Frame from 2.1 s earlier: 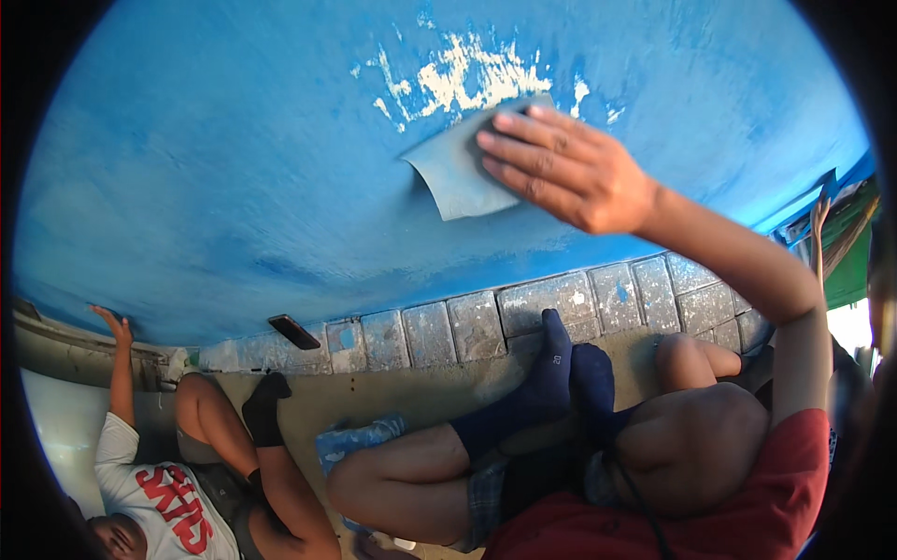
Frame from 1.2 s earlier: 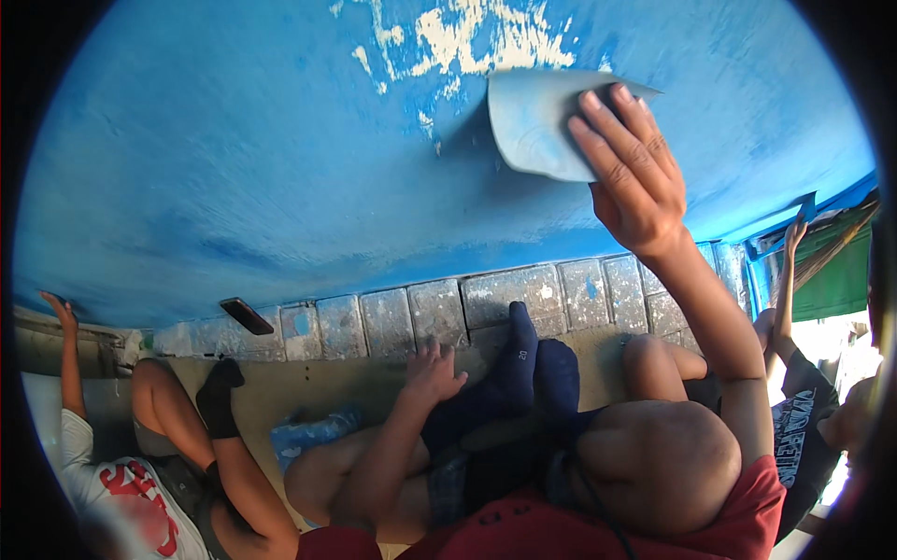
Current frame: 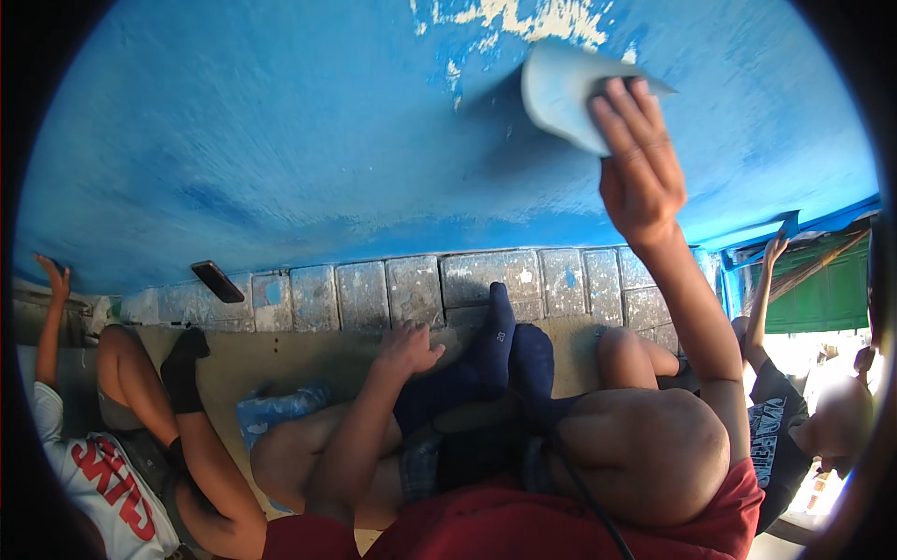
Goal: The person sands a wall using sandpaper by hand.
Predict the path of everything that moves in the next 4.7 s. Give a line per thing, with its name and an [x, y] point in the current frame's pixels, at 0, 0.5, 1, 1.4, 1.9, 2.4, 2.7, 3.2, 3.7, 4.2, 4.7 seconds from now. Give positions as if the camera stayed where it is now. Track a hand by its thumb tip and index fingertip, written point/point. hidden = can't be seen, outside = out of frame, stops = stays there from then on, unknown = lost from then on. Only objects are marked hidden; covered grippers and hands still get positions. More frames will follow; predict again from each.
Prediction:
grey sandpaper sheet: [586, 95] [556, 140] [506, 161] [538, 111] [515, 133] [493, 134] [510, 131] [594, 48] [536, 143] [650, 69] [540, 145]
left hand: [443, 349]/[423, 329] [441, 345]/[425, 322] [438, 342]/[421, 328] [499, 379]/[485, 348] [458, 358]/[445, 331] [460, 374]/[444, 349] [461, 377]/[445, 350] [451, 409]/[435, 380] [455, 403]/[438, 375] [459, 397]/[436, 371] [460, 388]/[439, 361]
right hand: [599, 140]/[580, 109] [589, 162]/[570, 139] [543, 192]/[515, 172] [572, 166]/[541, 129] [527, 161]/[510, 147] [528, 162]/[498, 146] [545, 154]/[513, 138] [580, 120]/[556, 93] [563, 156]/[541, 142] [632, 126]/[621, 100] [567, 162]/[550, 144]

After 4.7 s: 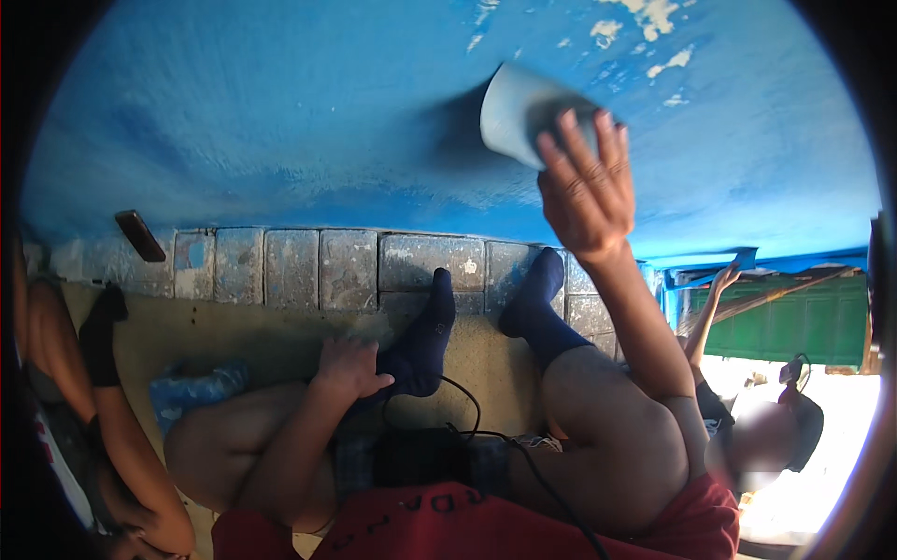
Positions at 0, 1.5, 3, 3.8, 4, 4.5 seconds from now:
grey sandpaper sheet: [540, 119] [556, 101] [495, 115] [471, 131] [470, 138] [521, 101]
left hand: [389, 380]/[367, 348] [391, 375]/[365, 335] [390, 373]/[364, 332] [391, 367]/[367, 330] [393, 362]/[367, 325] [393, 359]/[366, 322]
right hand: [564, 145]/[554, 120] [582, 138]/[582, 92] [513, 161]/[502, 112] [499, 171]/[479, 123] [499, 180]/[477, 136] [533, 163]/[521, 108]

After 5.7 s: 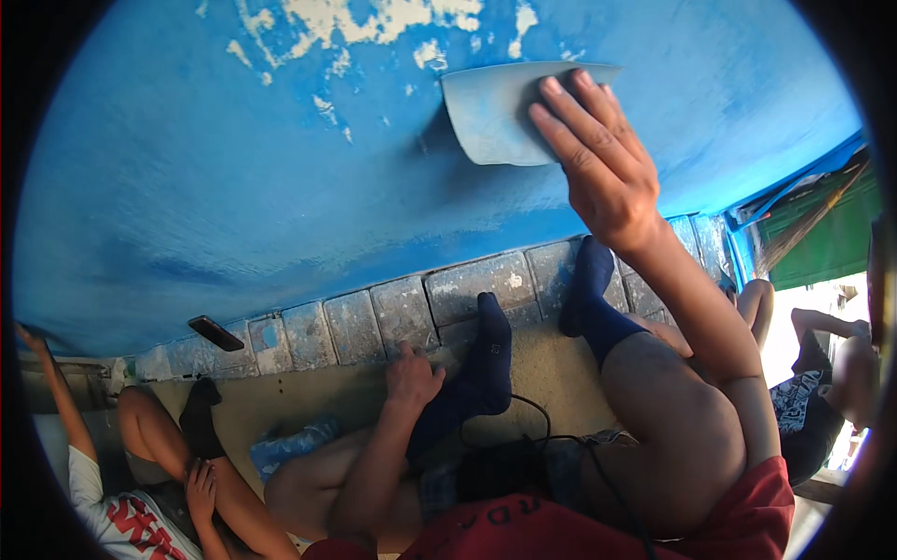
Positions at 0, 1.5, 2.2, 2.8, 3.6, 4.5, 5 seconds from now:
grey sandpaper sheet: [524, 113] [513, 109] [354, 158] [407, 105] [435, 59] [459, 33] [480, 94]
left hand: [443, 370]/[418, 361] [427, 372]/[420, 353] [443, 357]/[452, 345] [453, 352]/[447, 343] [449, 355]/[438, 348] stops
right hand: [564, 156]/[520, 125] [535, 165]/[504, 130] [406, 179]/[362, 171] [451, 151]/[401, 128] [473, 137]/[420, 109] [491, 117]/[441, 86] [509, 143]/[472, 116]

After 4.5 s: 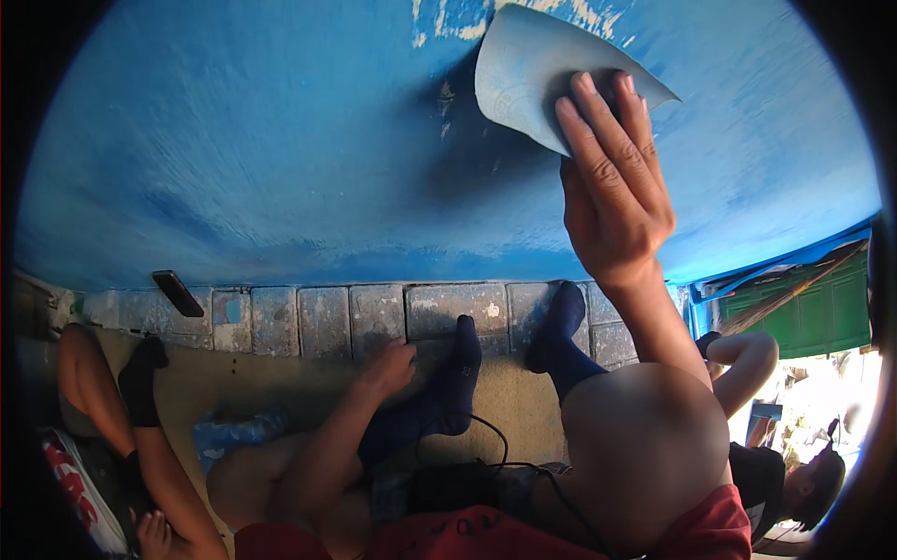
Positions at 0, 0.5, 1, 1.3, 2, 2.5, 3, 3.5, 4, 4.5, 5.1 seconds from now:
grey sandpaper sheet: [561, 81] [547, 136] [516, 188] [527, 192] [603, 96] [495, 178] [536, 70] [470, 174] [544, 97] [508, 155] [503, 174]
right hand: [555, 161]/[533, 121] [554, 186]/[538, 153] [559, 198]/[541, 173] [556, 205]/[538, 184] [591, 166]/[575, 134] [536, 186]/[511, 168] [548, 138]/[517, 105] [514, 190]/[483, 165] [554, 157]/[531, 127] [545, 183]/[520, 152] [538, 189]/[512, 165]

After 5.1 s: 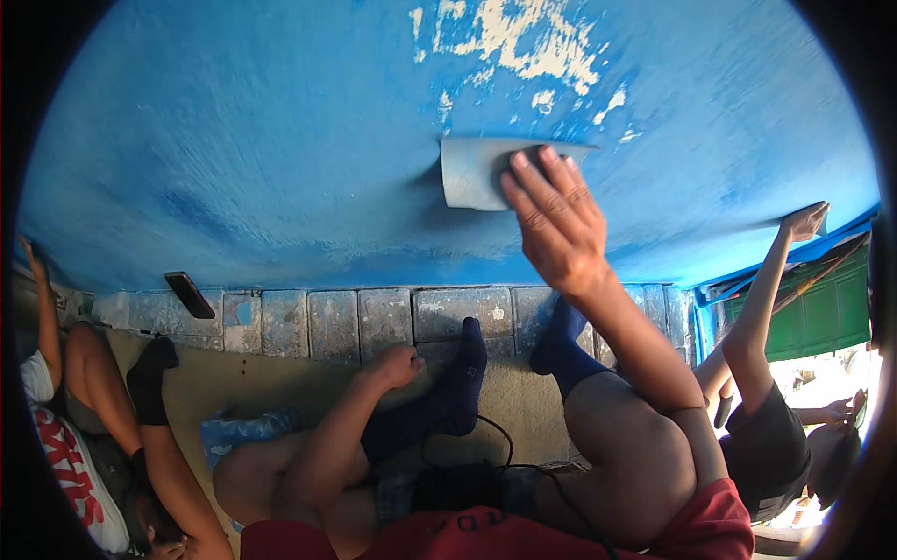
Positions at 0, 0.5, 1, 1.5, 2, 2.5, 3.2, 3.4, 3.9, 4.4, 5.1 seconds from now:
grey sandpaper sheet: [505, 172] [545, 109] [496, 170] [466, 72] [288, 175] [350, 121] [473, 113] [525, 80] [527, 139] [531, 177] [568, 140]
left hand: [421, 360]/[410, 360] [421, 361]/[407, 368] [426, 363]/[411, 366] [425, 363]/[409, 365] [435, 364]/[418, 367] [432, 367]/[416, 367] [411, 368]/[400, 361] [458, 411]/[452, 386] [471, 431]/[476, 404] [464, 394]/[475, 360] [469, 393]/[481, 358]
right hand: [538, 187]/[513, 163] [548, 165]/[533, 137] [528, 182]/[509, 165] [495, 125]/[470, 102] [332, 197]/[292, 185] [382, 168]/[352, 144] [503, 169]/[506, 145] [533, 165]/[527, 129] [566, 191]/[558, 158] [566, 203]/[557, 173] [596, 174]/[593, 148]

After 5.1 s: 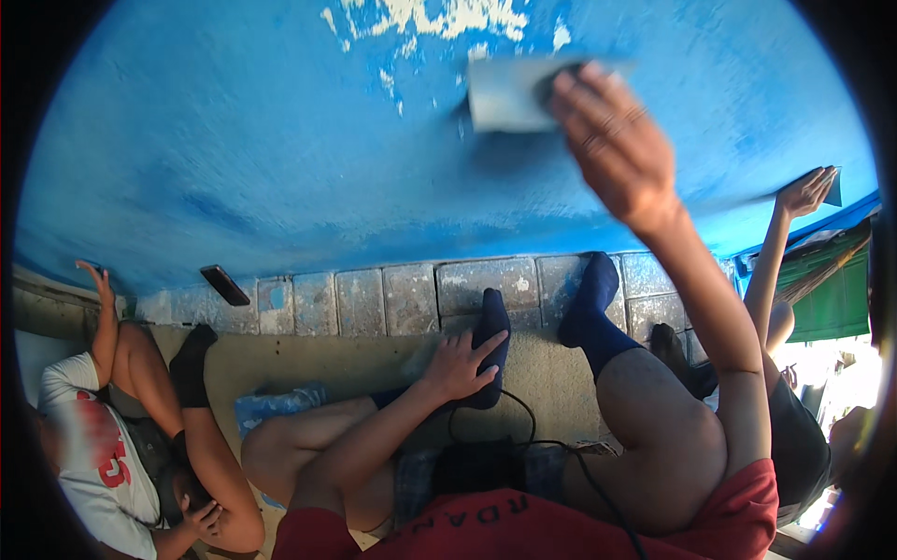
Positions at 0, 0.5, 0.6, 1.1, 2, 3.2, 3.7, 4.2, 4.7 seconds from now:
grey sandpaper sheet: [538, 94] [544, 78] [528, 107] [502, 121] [474, 115] [462, 122] [533, 71] [475, 162] [537, 126]
right hand: [577, 126]/[563, 97] [582, 115]/[565, 85] [570, 128]/[555, 100] [545, 139]/[524, 122] [526, 132]/[505, 107] [507, 143]/[488, 131] [554, 128]/[534, 109] [520, 174]/[501, 158] [575, 158]/[558, 141]

